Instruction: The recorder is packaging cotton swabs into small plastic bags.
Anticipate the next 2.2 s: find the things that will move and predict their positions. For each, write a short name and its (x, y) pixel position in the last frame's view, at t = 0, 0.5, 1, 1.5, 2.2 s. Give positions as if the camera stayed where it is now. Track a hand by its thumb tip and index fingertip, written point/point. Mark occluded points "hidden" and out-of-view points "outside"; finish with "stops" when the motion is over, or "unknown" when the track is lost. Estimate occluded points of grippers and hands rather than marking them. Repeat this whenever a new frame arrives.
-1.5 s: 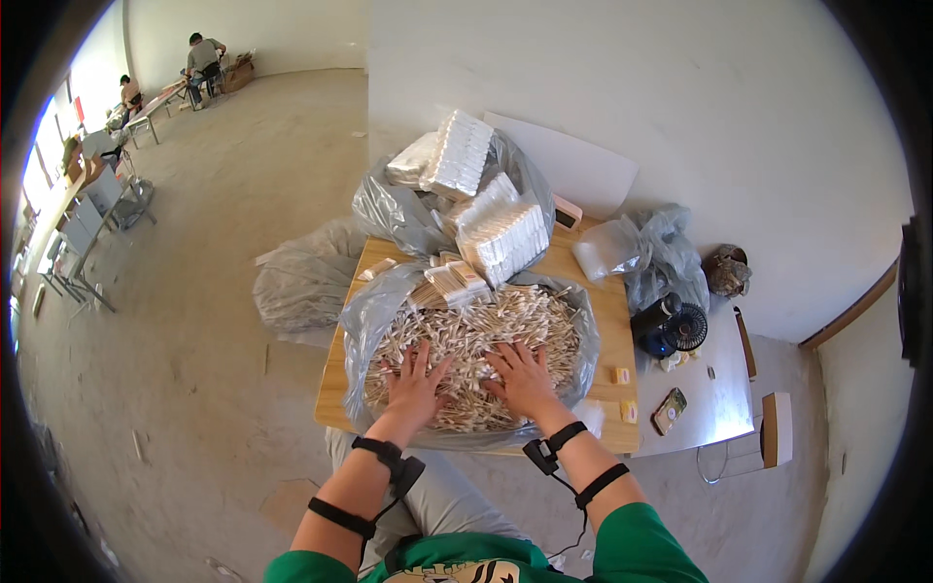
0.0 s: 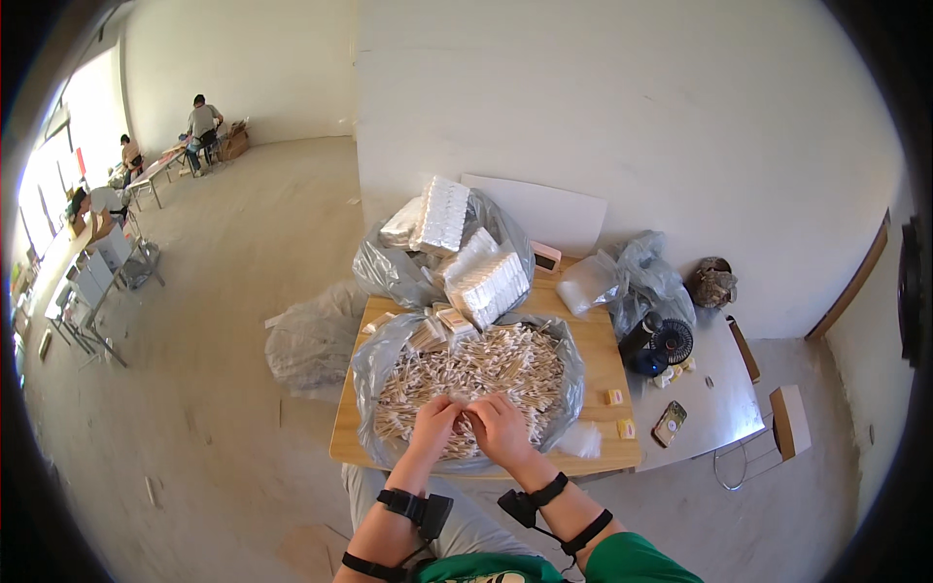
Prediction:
small clear plastic bag with yellow label: (464, 405) (469, 404) (474, 404) (469, 388) (446, 383)
left hand: (458, 402)/(463, 409) (469, 407)/(461, 413) (469, 414)/(463, 416) (450, 389)/(434, 389) (454, 385)/(441, 386)
right hand: (475, 413)/(475, 407) (479, 411)/(479, 402) (488, 404)/(488, 395) (494, 390)/(491, 386) (455, 371)/(456, 369)

